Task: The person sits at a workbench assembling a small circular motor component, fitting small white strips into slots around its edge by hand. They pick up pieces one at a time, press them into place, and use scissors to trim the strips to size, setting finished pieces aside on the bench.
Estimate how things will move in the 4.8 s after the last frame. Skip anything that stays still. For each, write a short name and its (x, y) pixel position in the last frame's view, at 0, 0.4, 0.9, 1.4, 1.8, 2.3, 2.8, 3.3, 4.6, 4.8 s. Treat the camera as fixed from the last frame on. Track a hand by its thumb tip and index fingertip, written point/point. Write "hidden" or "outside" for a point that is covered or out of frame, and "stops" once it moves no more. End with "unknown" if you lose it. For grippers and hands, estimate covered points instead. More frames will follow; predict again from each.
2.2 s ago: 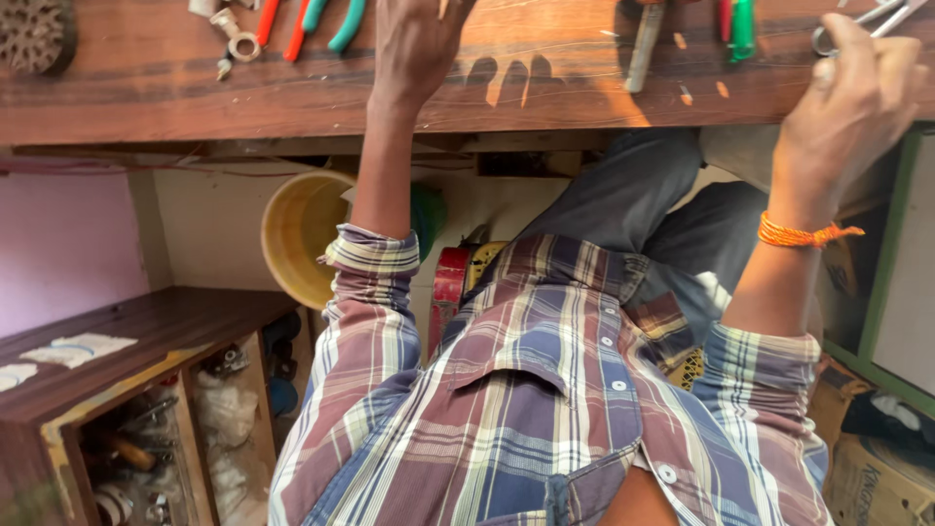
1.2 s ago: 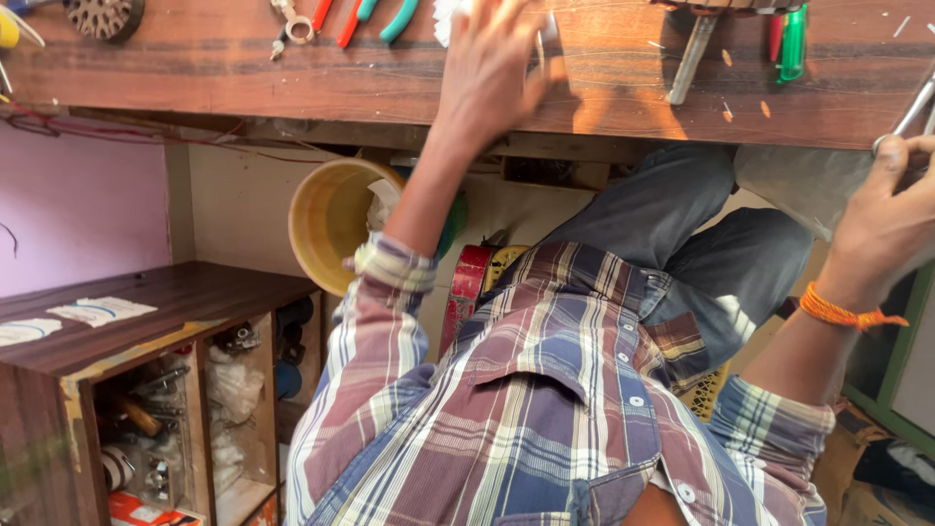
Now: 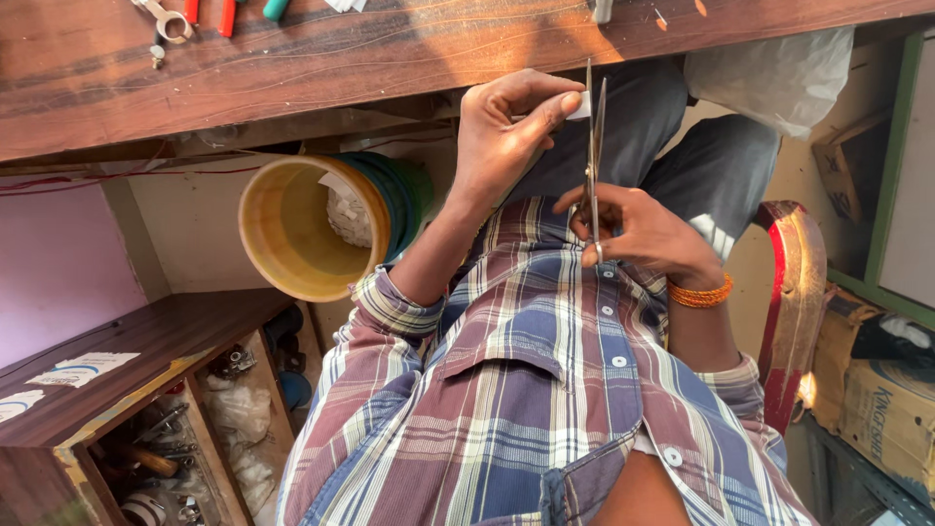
steel scissors: (593, 164) (585, 154) (600, 153) (606, 142) (598, 135) (679, 107) outside stops
small white insulation strip: (579, 105) (572, 98) (569, 83) (577, 69) (588, 84) (585, 56) (583, 96) (610, 115) (625, 91) (621, 89)
left hand: (574, 98)/(577, 87) (567, 90)/(568, 87) (559, 74)/(563, 75) (564, 75)/(569, 55) (578, 79)/(583, 74) (574, 52)/(582, 51) (572, 96)/(570, 92) (596, 122)/(592, 118) (613, 109)/(612, 92) (627, 99)/(627, 72)
right hand: (581, 265)/(561, 214) (582, 254)/(563, 212) (598, 245)/(583, 215) (589, 252)/(567, 182) (608, 243)/(571, 191) (674, 208)/(650, 179) (832, 2)/outside (614, 117)/(622, 99) (631, 82)/(630, 86) (653, 83)/(645, 80)

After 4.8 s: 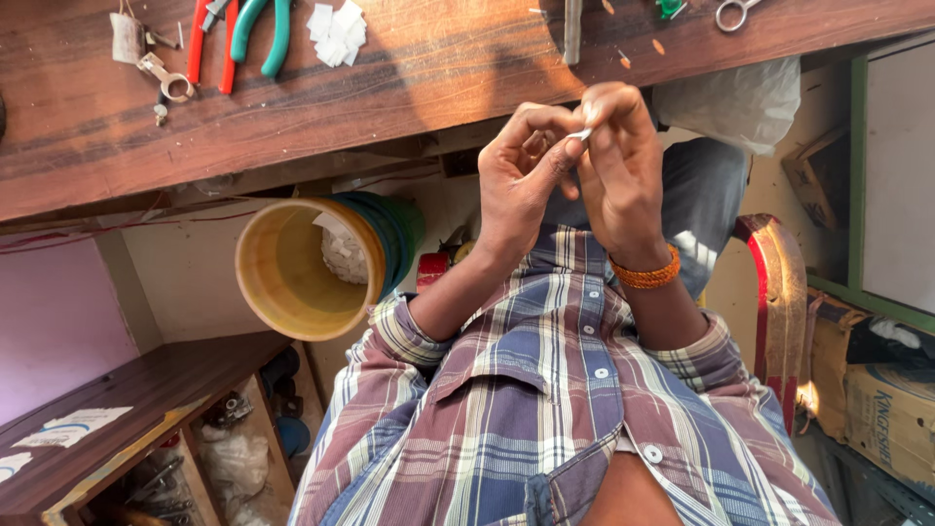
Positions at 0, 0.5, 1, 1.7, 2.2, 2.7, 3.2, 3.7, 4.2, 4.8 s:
copper-wound motor stator with shaft: (573, 18) (573, 18) (573, 18) (573, 18) (573, 18) (573, 18) (573, 18) (573, 18) outside outside
small white insulation strip: (580, 134) (577, 142) (563, 150) (546, 154) (533, 146) (549, 181) (550, 207) (575, 184) (735, 122) outside
left hand: (586, 142)/(584, 120) (566, 147)/(568, 131) (556, 153)/(559, 145) (544, 161)/(540, 156) (529, 153)/(522, 149) (542, 200)/(545, 174) (545, 218)/(544, 196) (566, 192)/(568, 171) outside outside
right hand: (606, 129)/(601, 125) (587, 133)/(586, 124) (566, 149)/(577, 149) (552, 166)/(557, 152) (541, 143)/(536, 134) (561, 171)/(557, 169) (566, 200)/(564, 199) (591, 176)/(578, 175) (739, 135)/(734, 130) outside

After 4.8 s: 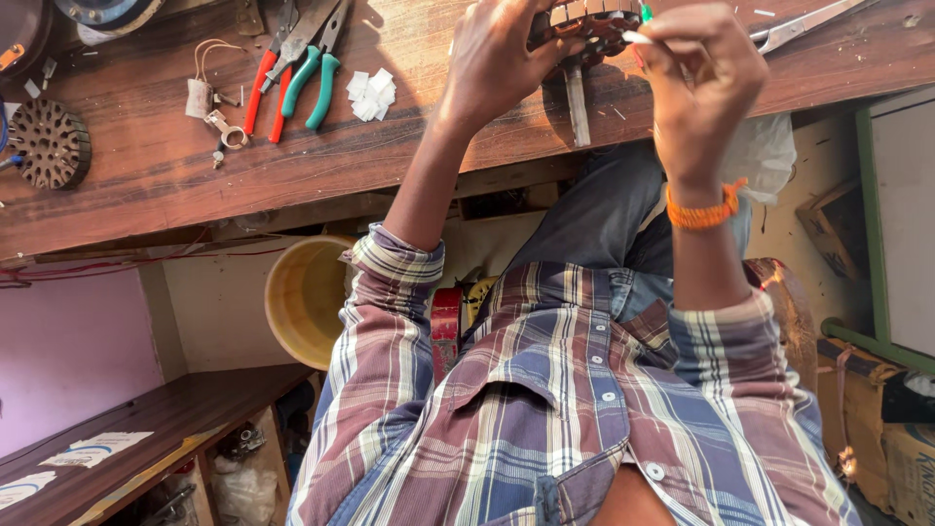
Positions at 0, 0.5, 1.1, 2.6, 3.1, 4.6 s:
copper-wound motor stator with shaft: (577, 32) (581, 21) (577, 26) (577, 16) (581, 5) (591, 69)
small white insulation strip: (637, 38) (603, 15) outside outside hidden (602, 54)
left hand: (580, 40)/outside (587, 34)/outside (586, 19)/outside (574, 3)/outside (581, 18)/outside (600, 82)/(584, 48)
right hand: (638, 34)/(658, 31) (634, 23)/(623, 14) outside outside (616, 32)/(600, 12) (612, 85)/(613, 37)

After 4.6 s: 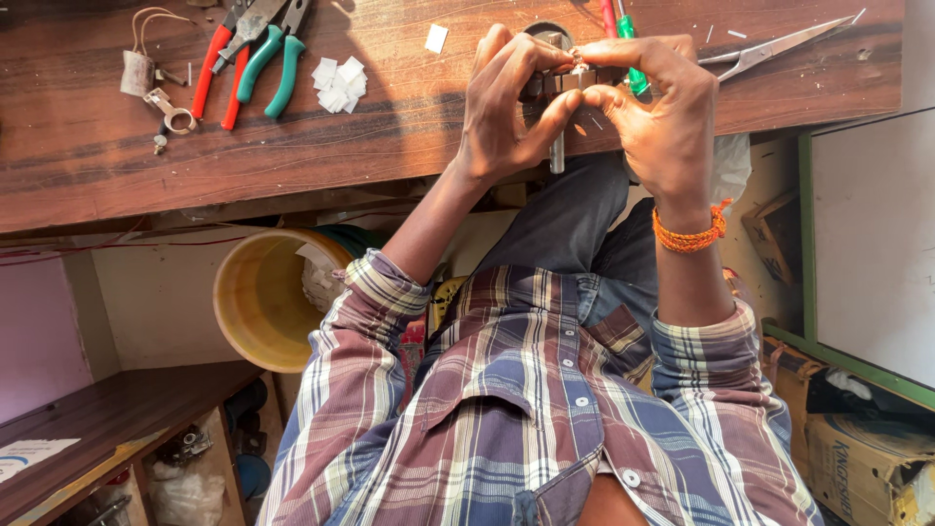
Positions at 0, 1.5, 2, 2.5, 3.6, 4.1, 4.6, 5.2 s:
steel scissors: (752, 56) (712, 77) (722, 79) (750, 80) (693, 89) (582, 50) (754, 71) (522, 257)
copper-wound motor stator with shaft: (567, 80) (573, 72) (573, 72) (573, 72) (642, 49) (526, 34) (522, 167) (522, 167)
small white insulation strip: hidden hidden (425, 86) (470, 173) hidden (455, 167) (476, 167) (503, 211)
right hand: (587, 99)/(590, 51) (710, 105)/(693, 94) (712, 119)/(692, 107) (711, 136)/(737, 127) (643, 62)/(669, 46) (596, 50)/(590, 20) (620, 69)/(657, 49) (530, 340)/(502, 290)

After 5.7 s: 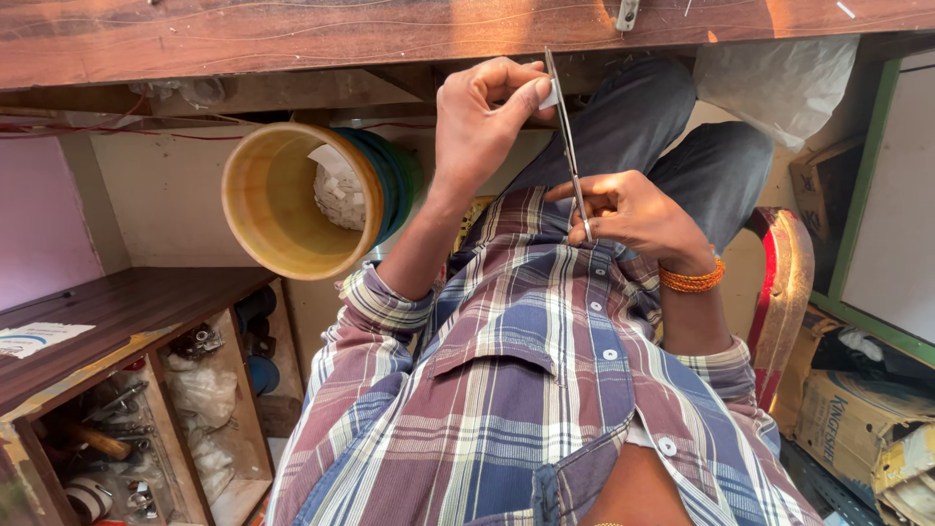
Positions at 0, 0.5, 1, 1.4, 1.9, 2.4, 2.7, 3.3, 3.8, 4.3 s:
steel scissors: (568, 146) (613, 126) (590, 175) (585, 195) (600, 191) (602, 179) (828, 114) outside stops
small white insulation strip: (548, 94) (583, 74) (589, 112) (581, 130) (587, 130) (587, 121) (576, 82) (593, 125) (595, 140) hidden
left hand: (547, 79)/(547, 78) (562, 78)/(568, 77) (575, 113)/(582, 100) (571, 128)/(575, 123) (578, 123)/(583, 120) (580, 110)/(586, 109) (561, 93)/(559, 96) (581, 125)/(577, 124) (583, 137)/(585, 135) (581, 126)/(575, 120)
right hand: (576, 230)/(552, 199) (603, 210)/(588, 159) (580, 254)/(567, 197) (575, 277)/(553, 225) (581, 279)/(557, 224) (583, 257)/(572, 229) (800, 161)/(780, 130) (597, 135)/(603, 111) (604, 148)/(607, 141) (594, 115)/(593, 111)

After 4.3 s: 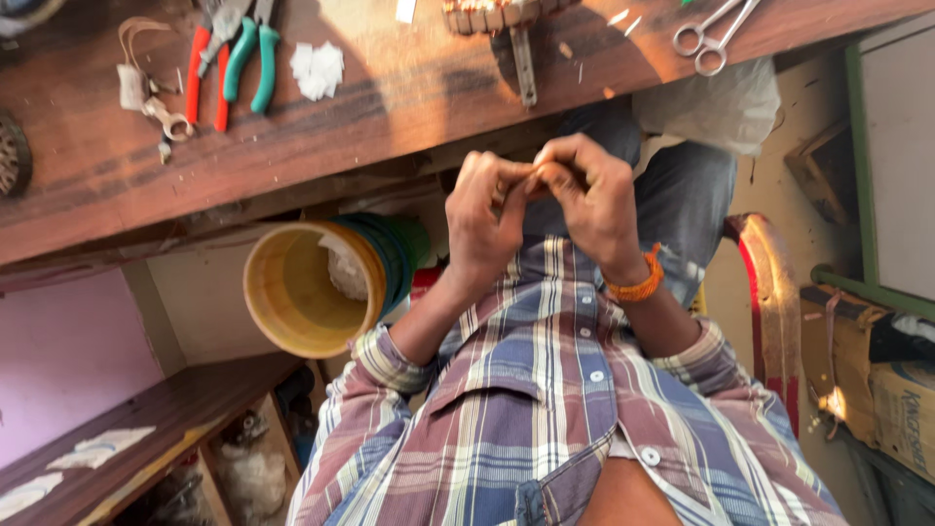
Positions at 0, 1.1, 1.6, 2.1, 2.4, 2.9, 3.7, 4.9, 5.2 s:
small white insulation strip: hidden (550, 188) (548, 187) (550, 185) (554, 203) (557, 229) (644, 172) (656, 229) (650, 224)
left hand: (532, 177)/(526, 172) (544, 189)/(542, 180) (546, 191)/(541, 188) (544, 192)/(539, 187) (550, 223)/(552, 193) (556, 239)/(554, 213) unknown
right hand: (542, 165)/(542, 161) (552, 189)/(559, 180) (550, 189)/(559, 180) (552, 186)/(560, 175) (566, 198)/(571, 194) (570, 222)/(572, 217) (645, 178)/(654, 177) (653, 222)/(676, 223) (651, 213)/(679, 215)

